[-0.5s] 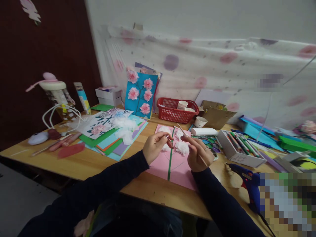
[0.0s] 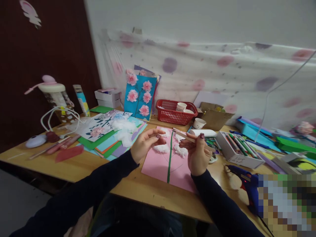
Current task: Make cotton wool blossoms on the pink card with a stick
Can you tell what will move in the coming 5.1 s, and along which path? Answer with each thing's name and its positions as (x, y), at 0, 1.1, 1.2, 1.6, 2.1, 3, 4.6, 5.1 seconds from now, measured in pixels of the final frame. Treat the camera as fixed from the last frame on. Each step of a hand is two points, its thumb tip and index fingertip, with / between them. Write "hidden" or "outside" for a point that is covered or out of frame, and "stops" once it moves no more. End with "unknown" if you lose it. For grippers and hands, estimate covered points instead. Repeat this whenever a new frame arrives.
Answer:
thin wooden stick: (191, 139) (182, 151) (182, 153) (187, 145) (190, 142) (182, 153) (187, 136) (186, 142)
left hand: (160, 137)/(162, 135) (163, 133)/(165, 134) (162, 134)/(164, 134) (162, 139)/(164, 138) (124, 133)/(120, 129) (165, 132)/(162, 133) (73, 126)/(65, 127) (121, 136)/(122, 134)
right hand: (203, 135)/(188, 135) (184, 152)/(178, 143) (182, 153)/(177, 145) (187, 147)/(184, 139) (193, 137)/(185, 135) (178, 154)/(177, 145) (189, 139)/(186, 132) (186, 140)/(182, 133)

